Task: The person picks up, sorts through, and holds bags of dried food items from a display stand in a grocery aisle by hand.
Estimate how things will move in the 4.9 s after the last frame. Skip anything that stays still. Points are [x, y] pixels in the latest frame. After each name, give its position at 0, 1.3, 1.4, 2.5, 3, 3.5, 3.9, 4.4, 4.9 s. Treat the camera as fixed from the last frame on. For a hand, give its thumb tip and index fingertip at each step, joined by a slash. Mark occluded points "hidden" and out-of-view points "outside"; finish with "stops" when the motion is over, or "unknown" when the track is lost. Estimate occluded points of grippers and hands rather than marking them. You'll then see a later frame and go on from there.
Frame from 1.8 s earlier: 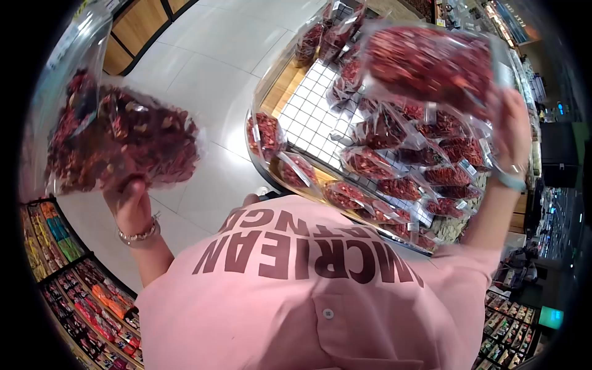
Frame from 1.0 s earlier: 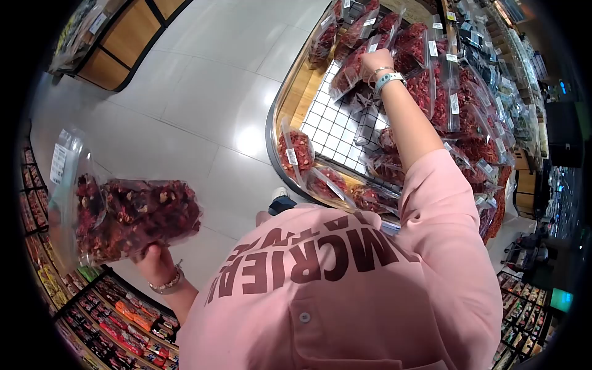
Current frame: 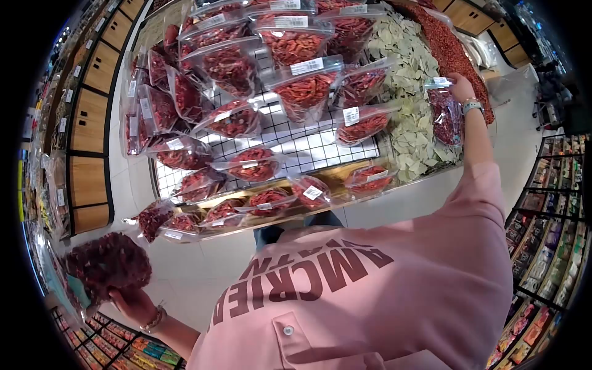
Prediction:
bag of dark chili pieces: [104, 264] [103, 249] [99, 246] [111, 305] [107, 294] [103, 269] [101, 217] [121, 201] [138, 186]
flat bag of dark chilies: [446, 116] [476, 114] [474, 110] [117, 167] [139, 160] [129, 165] stops
left hand: [111, 296]/[103, 276] [103, 276]/[97, 259] [97, 274]/[93, 257] [114, 314]/[109, 308] [107, 303]/[105, 293] [109, 281]/[99, 271] [108, 249]/[97, 222] [123, 223]/[107, 197] [133, 235]/[134, 231]
right hand: [452, 82]/[449, 73] [508, 103]/[510, 103] [517, 101]/[519, 100] [113, 147]/[116, 142] [136, 151]/[140, 143] [121, 228]/[117, 214] [69, 244]/[56, 227] [115, 189]/[117, 185] [129, 174]/[132, 171]

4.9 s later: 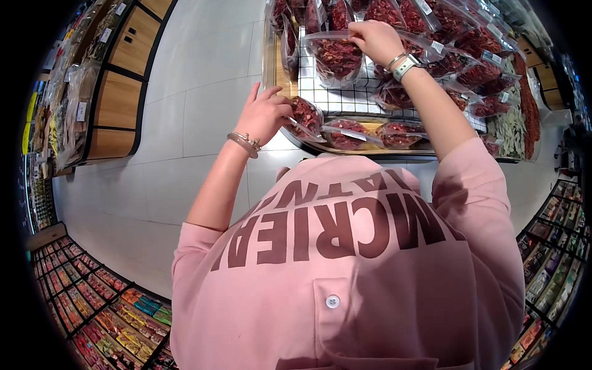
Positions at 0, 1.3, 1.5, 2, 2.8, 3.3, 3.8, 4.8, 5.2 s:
small bag of chili pieces: [304, 117] [338, 85] [343, 82] stops
small bag of dried chilies: [347, 134] [347, 134] [347, 133] [328, 130] [331, 129] [341, 127] [329, 126] stops
clear bag of dried chilies: [396, 95] [396, 95] [396, 95] [396, 95] [396, 95] [396, 95] [417, 95] [418, 101] [420, 102]
left hand: [283, 120]/[289, 114] [334, 69]/[329, 63] [342, 70]/[337, 63] [341, 72]/[348, 55] [330, 126]/[333, 121] [364, 132]/[364, 114] [427, 106]/[434, 87] [430, 101]/[430, 96] [435, 101]/[433, 97]
right hand: [350, 37]/[355, 36] [370, 122]/[374, 102] [362, 143]/[363, 125] [349, 125]/[346, 123] [419, 137]/[416, 129] [412, 136]/[411, 128] [485, 73]/[487, 58] [481, 78]/[479, 61] [477, 97]/[474, 94]

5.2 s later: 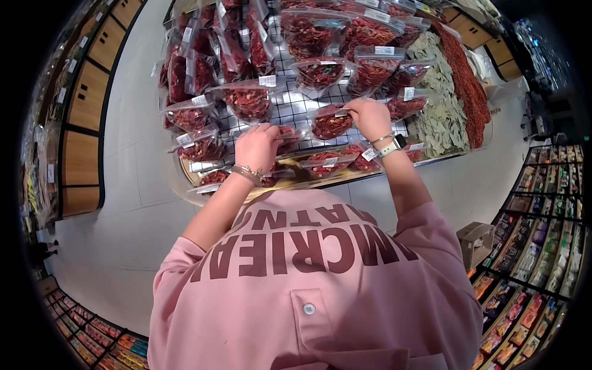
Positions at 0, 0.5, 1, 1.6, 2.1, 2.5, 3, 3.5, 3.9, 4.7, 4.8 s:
small labelled bag of dark chilies: [363, 157] [363, 157] [363, 157] [363, 157] [363, 157] [363, 157] [371, 153] [382, 154] stops
small bag of bright red chilies: [413, 153] [413, 153] [413, 153] [413, 153] [413, 153] [413, 153] [403, 151] [402, 147] [402, 144] [406, 154] [405, 153]
clear bag of dried chilies: [280, 141] [278, 141] [273, 143] hidden hidden hidden [266, 143] stops
labelled bag of red chilies: [406, 105] [406, 105] [398, 107] [392, 106] [399, 105] [410, 106] [404, 107] stops
left hand: [278, 141]/[274, 138] [282, 140]/[280, 130] [296, 153]/[295, 121] [381, 58]/[381, 41] [366, 52]/[362, 46] [397, 87]/[400, 74] [373, 152]/[369, 148] [383, 156]/[379, 151] [376, 156]/[373, 149] [378, 154]/[374, 149] [377, 159]/[376, 150]
right hand: [351, 111]/[348, 108] [352, 114]/[348, 109] [425, 98]/[422, 83] [428, 97]/[426, 94] [431, 97]/[430, 94] [432, 120]/[432, 106] [415, 145]/[417, 141] [413, 141]/[414, 137] [412, 137]/[412, 132] [417, 151]/[415, 146] [417, 153]/[415, 146]

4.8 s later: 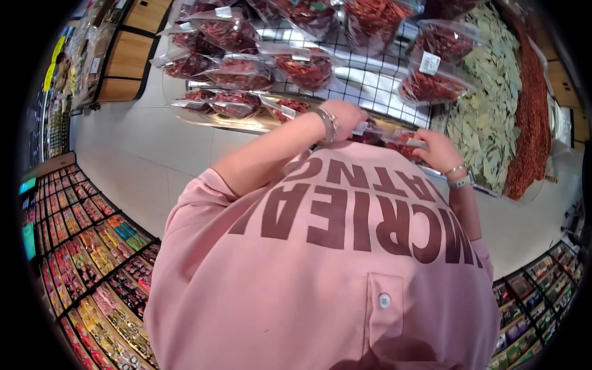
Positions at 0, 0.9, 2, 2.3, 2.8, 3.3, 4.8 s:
small labelled bag of dark chilies: [364, 132] [367, 131] [362, 126] [349, 123] [349, 123] [349, 123] [373, 79]
clear bag of red chilies: [303, 68] [303, 68] [303, 68] [308, 60] [311, 54] [307, 66] [286, 54]
large bag of red chilies: [374, 22] [374, 22] [370, 12] [369, 19] [371, 15] outside [520, 179]
left hand: [351, 131]/[359, 121] [348, 134]/[356, 116] [341, 129]/[346, 114] [296, 60]/[309, 42] [295, 37]/[300, 14] [289, 48]/[288, 46] [337, 86]/[332, 88]
right hand: [417, 152]/[419, 142] [391, 138]/[392, 124] outside [380, 0]/outside outside outside unknown

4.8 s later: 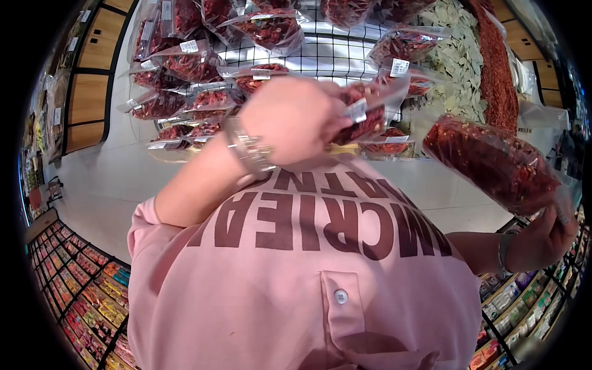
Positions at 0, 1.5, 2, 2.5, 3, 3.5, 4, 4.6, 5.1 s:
small labelled bag of dark chilies: [363, 111] [129, 159] [139, 159] [142, 172] [147, 164] [150, 158] [151, 146] [139, 150] [146, 136]
large bag of red chilies: [495, 165] [329, 136] [338, 130] stops
bag of orange-red chilies: [350, 9] [350, 9] [350, 9] outside [355, 51] [341, 76] stops
left hand: [332, 122]/[325, 122] [87, 209]/[98, 193] [93, 215]/[104, 201] [98, 229]/[107, 214] [99, 221]/[108, 210] [103, 216]/[112, 206] [101, 204]/[113, 195] [98, 210]/[109, 196] [98, 193]/[114, 179]
right hand: [554, 205]/[559, 206] [340, 130]/[336, 129] outside outside [376, 20]/[380, 24] [345, 62]/[356, 62] [351, 69]/[352, 63] outside unknown

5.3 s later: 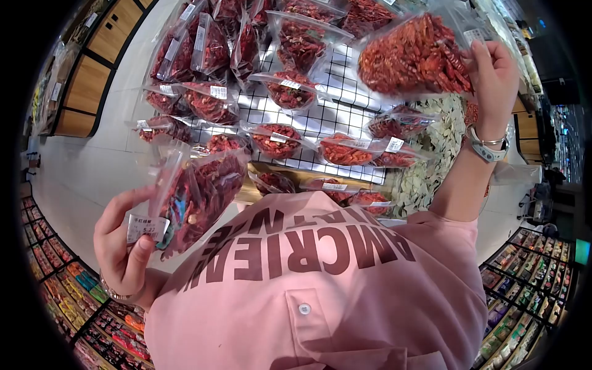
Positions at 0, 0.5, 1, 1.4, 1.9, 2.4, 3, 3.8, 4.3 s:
small labelled bag of dark chilies: [200, 196] [203, 204] [206, 199] [203, 186] [206, 161] [205, 149] [199, 141] [200, 142] [174, 100]
bag of orange-red chilies: [414, 57] [367, 93] [361, 105] [360, 106] stops
bag of long red chilies: [367, 16] [367, 16] [367, 16] [367, 16] [367, 16] [367, 16] [367, 25] [364, 48] [363, 45]
left hand: [148, 241]/[153, 223] [153, 250]/[156, 230] [155, 248]/[159, 227] [152, 229]/[157, 212] [152, 200]/[159, 191] [142, 198]/[147, 187] [142, 188]/[147, 181] [146, 185]/[149, 176] [63, 149]/[79, 114]
right hand: [471, 42]/[467, 48] [393, 74]/[396, 75] [373, 90]/[378, 90] [374, 99]/[380, 97] [375, 96]/[381, 96] outside [384, 15]/[389, 12] [381, 36]/[387, 29] [383, 36]/[382, 25]

